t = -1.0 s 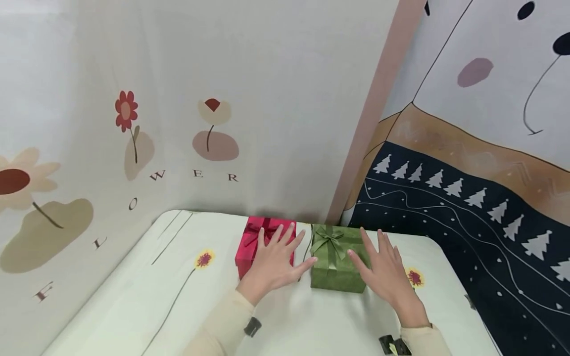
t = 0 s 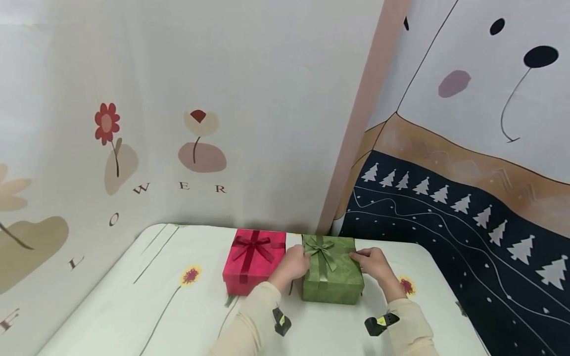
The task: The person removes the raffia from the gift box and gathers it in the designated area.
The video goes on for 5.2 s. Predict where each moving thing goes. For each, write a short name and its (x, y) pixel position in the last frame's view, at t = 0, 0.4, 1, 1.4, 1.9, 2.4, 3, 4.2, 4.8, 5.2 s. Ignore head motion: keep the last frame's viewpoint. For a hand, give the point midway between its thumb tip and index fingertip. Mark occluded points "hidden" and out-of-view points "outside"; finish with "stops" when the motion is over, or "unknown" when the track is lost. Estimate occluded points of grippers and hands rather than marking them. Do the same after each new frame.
green gift box lid: (331, 261) (332, 258) (340, 245) (346, 292) (340, 344) (340, 349) (337, 341) stops
left hand: (300, 260) (298, 254) (300, 235) (297, 299) (292, 349) outside (297, 350) (303, 261) stops
right hand: (347, 256) (348, 253) (363, 234) (364, 303) (368, 354) outside (362, 349) (308, 270) unknown

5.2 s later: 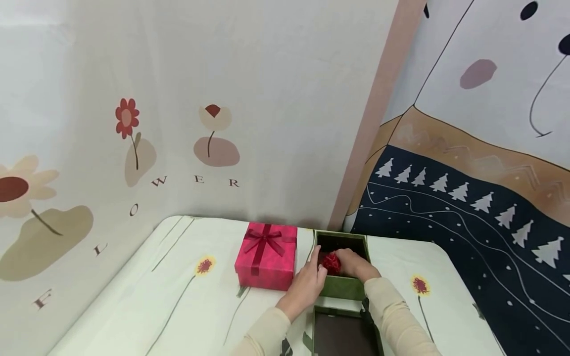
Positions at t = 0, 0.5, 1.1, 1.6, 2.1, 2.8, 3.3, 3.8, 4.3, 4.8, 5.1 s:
red raffia bunch: (332, 262) (355, 245) (393, 249) (398, 270) (396, 274) stops
left hand: (314, 257) (314, 257) (314, 257) (314, 257) (314, 257) (313, 257) (313, 257) (316, 252) (259, 232) (232, 249) (233, 244)
right hand: (326, 270) (340, 232) (383, 238) (388, 257) (384, 264) (379, 253) (353, 242) (342, 236) (296, 233) (284, 240) (286, 240)

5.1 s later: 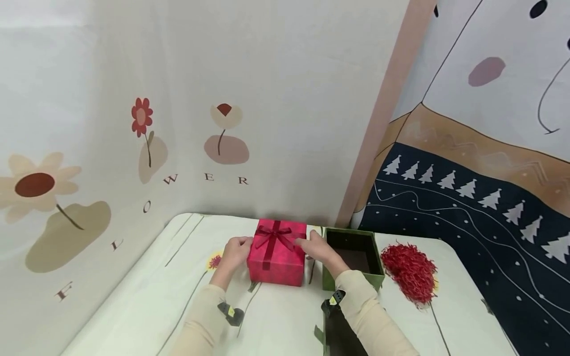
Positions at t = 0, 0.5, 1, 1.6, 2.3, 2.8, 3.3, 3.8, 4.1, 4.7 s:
pink-red gift box lid: (277, 244) (277, 243) (277, 236) (274, 232) (271, 285) (270, 325) (268, 329) (267, 328) (267, 328) (271, 324)
left hand: (243, 240) (245, 238) (247, 230) (238, 227) (232, 293) (239, 338) (226, 344) (225, 343) (228, 346) (228, 349)
right hand: (296, 236) (296, 235) (296, 229) (296, 225) (293, 293) (292, 331) (292, 344) (291, 346) (290, 349) (286, 355)

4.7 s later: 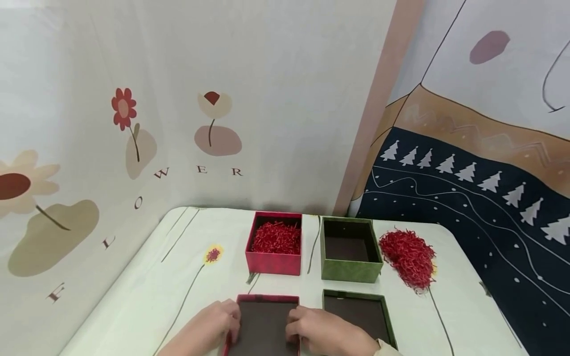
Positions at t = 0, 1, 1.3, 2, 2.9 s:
red raffia bunch: (277, 238) (277, 238) (285, 239) (292, 244) hidden
left hand: (227, 344) (265, 243) (278, 242) (282, 245) unknown
right hand: (285, 348) (293, 245) stops

